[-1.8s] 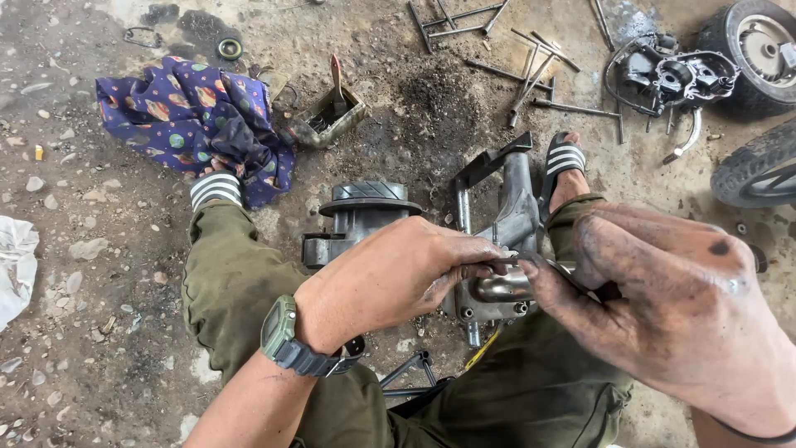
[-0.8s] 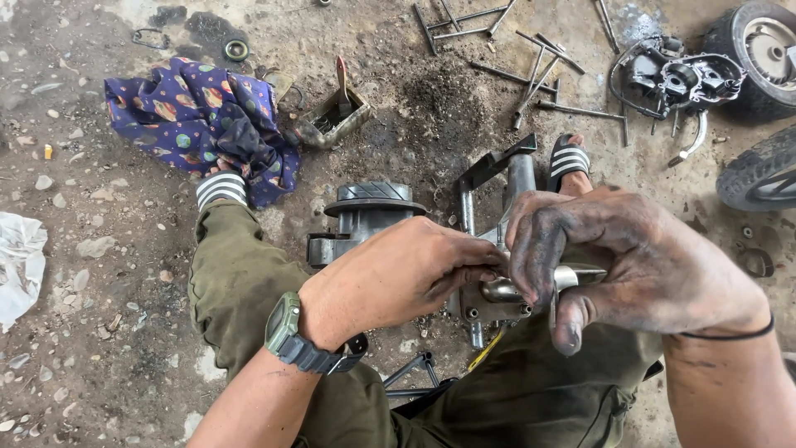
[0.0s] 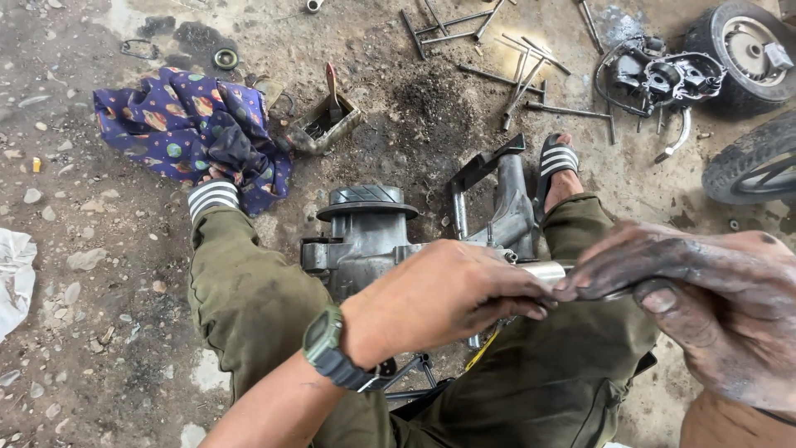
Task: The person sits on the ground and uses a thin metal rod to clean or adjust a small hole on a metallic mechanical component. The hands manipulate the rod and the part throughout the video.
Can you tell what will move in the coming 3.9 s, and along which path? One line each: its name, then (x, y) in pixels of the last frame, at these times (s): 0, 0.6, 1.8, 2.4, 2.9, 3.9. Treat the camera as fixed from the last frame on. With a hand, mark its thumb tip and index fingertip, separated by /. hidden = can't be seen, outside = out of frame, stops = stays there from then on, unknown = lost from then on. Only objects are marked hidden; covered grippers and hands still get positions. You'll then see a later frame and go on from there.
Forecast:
L-shaped metal hex key: (603, 297) (607, 315) (603, 323) (608, 320) (602, 315) (599, 227)
left hand: (534, 315)/(566, 291) (556, 329)/(559, 303) (546, 324)/(551, 309) (547, 323)/(557, 302) (545, 321)/(556, 305) (550, 256)/(569, 235)
right hand: (644, 289)/(585, 288) (688, 312)/(630, 314) (632, 351)/(624, 276) (625, 334)/(673, 321) (618, 329)/(675, 348) (619, 257)/(628, 203)

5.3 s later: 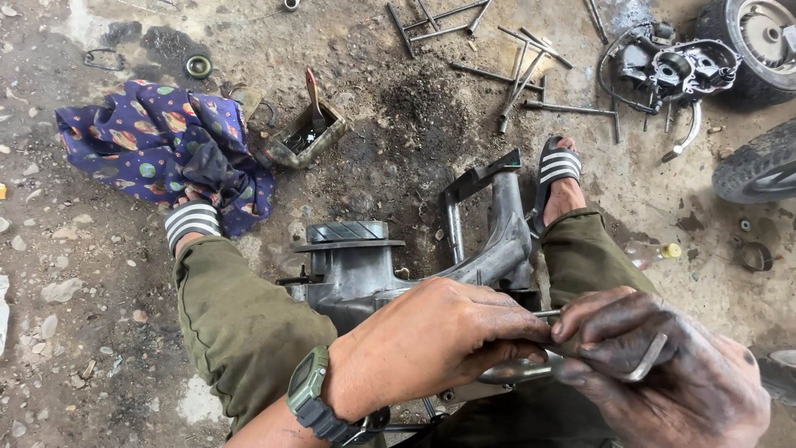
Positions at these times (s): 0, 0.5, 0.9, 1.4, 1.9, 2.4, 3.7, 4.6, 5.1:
L-shaped metal hex key: (606, 368) (579, 364) (593, 381) (603, 384) (625, 398) (624, 420) (563, 385) (538, 305) (611, 328)
left hand: (536, 359)/(556, 338) (537, 372)/(555, 344) (537, 367)/(559, 349) (525, 370)/(561, 349) (539, 373)/(551, 352) (543, 367)/(564, 352) (442, 353)/(445, 303) (446, 357)/(449, 308) (461, 352)/(464, 307)
right hand: (552, 359)/(592, 355) (550, 366)/(560, 356) (637, 419)/(613, 394) (557, 382)/(553, 370) (647, 430)/(579, 399) (645, 418)/(609, 402) (647, 420)/(605, 403) (613, 323)/(610, 350) (653, 321)/(639, 392)

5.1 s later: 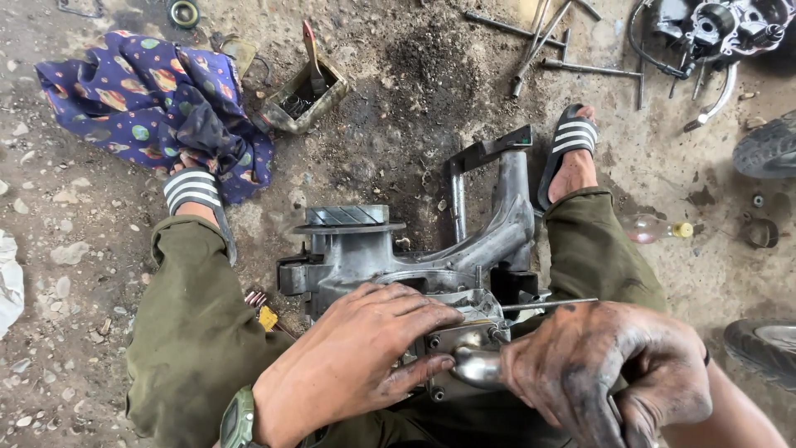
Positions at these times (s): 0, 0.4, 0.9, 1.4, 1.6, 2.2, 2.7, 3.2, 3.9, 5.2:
L-shaped metal hex key: (597, 396) (587, 401) (577, 406) (563, 405) (571, 395) (599, 381) (586, 380) (617, 385) outside outside
left hand: (452, 367)/(458, 318) (448, 373)/(453, 324) (459, 363)/(502, 332) (477, 347)/(499, 337) (476, 343)/(496, 335) (488, 342)/(497, 341) (484, 316)/(476, 335) (487, 414)/(498, 411) outside/(404, 417) (431, 431)/(455, 419)
right hand: (637, 418)/outside outside (603, 447)/(594, 371) outside/(641, 380) outside/(688, 394) (610, 419)/(686, 375) (617, 420)/(677, 374) (703, 434)/(669, 380) outside outside

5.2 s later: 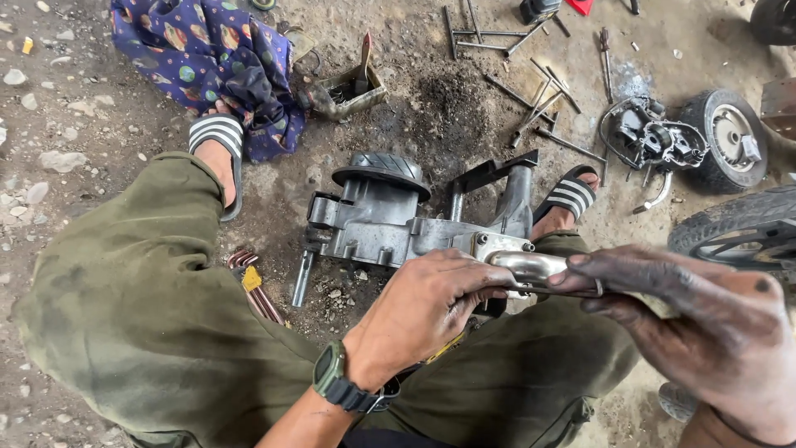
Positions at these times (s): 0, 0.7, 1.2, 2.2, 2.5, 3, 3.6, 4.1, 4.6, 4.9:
L-shaped metal hex key: (560, 290) (589, 306) (620, 342) (623, 334) (617, 330) (595, 318) (557, 304) (497, 287) (494, 290) (509, 300)
left hand: (475, 301)/(511, 271) (503, 298)/(525, 285) (510, 295)/(529, 290) (491, 302)/(512, 284) (491, 294)/(502, 284) (499, 295)/(510, 288) (479, 281)/(490, 251) (480, 294)/(489, 273) (479, 297)/(491, 277) (466, 286)/(492, 279)
right hand: (597, 312)/(583, 272) (664, 350)/(602, 285) (653, 372)/(612, 327) (650, 365)/(604, 339) (639, 348)/(606, 337) (600, 327)/(572, 326) (582, 311)/(560, 301) (533, 311)/(511, 280) (520, 311)/(506, 286) (533, 326)/(528, 305)

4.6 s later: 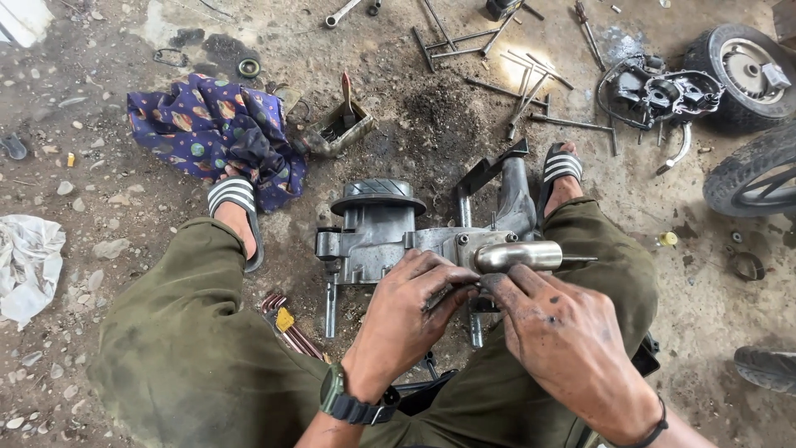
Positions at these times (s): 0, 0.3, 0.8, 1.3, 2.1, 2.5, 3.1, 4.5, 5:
L-shaped metal hex key: (481, 286) (504, 293) (506, 307) (494, 326) (538, 312) (557, 293) (553, 285) (548, 302) (540, 308)
left hand: (466, 296)/(473, 275) (453, 288)/(473, 277) (451, 293)/(468, 273) (459, 291)/(469, 276) (500, 305)/(503, 276) (511, 302)/(520, 270) (510, 295)/(520, 267) (517, 283)/(536, 267) (489, 273)/(489, 211)
right hand: (510, 302)/(492, 280) (529, 314)/(525, 295) (578, 338)/(545, 317) (512, 373)/(507, 357) (566, 345)/(552, 322) (610, 316)/(586, 292) (608, 302)/(583, 285) (585, 324)/(563, 308) (566, 326)/(549, 316)

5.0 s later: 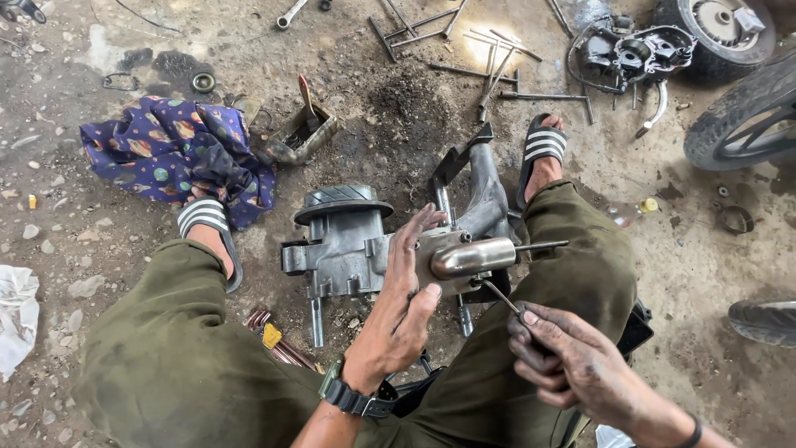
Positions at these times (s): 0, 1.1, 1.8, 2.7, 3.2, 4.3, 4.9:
L-shaped metal hex key: (507, 302) (481, 315) (535, 259) (491, 211) (481, 205) (494, 199) (529, 219)
left hand: (431, 283)/(427, 217) (418, 279)/(439, 235) (426, 246)/(438, 223) (460, 205)/(469, 210) (482, 202)/(480, 212) (495, 213)/(481, 233) (493, 220)/(481, 235)
right hand: (533, 319)/(518, 309) (483, 329)/(473, 355) (569, 251)/(559, 254) (517, 183)/(505, 192) (501, 184)/(494, 184) (540, 104)/(546, 136) (603, 191)/(588, 202)

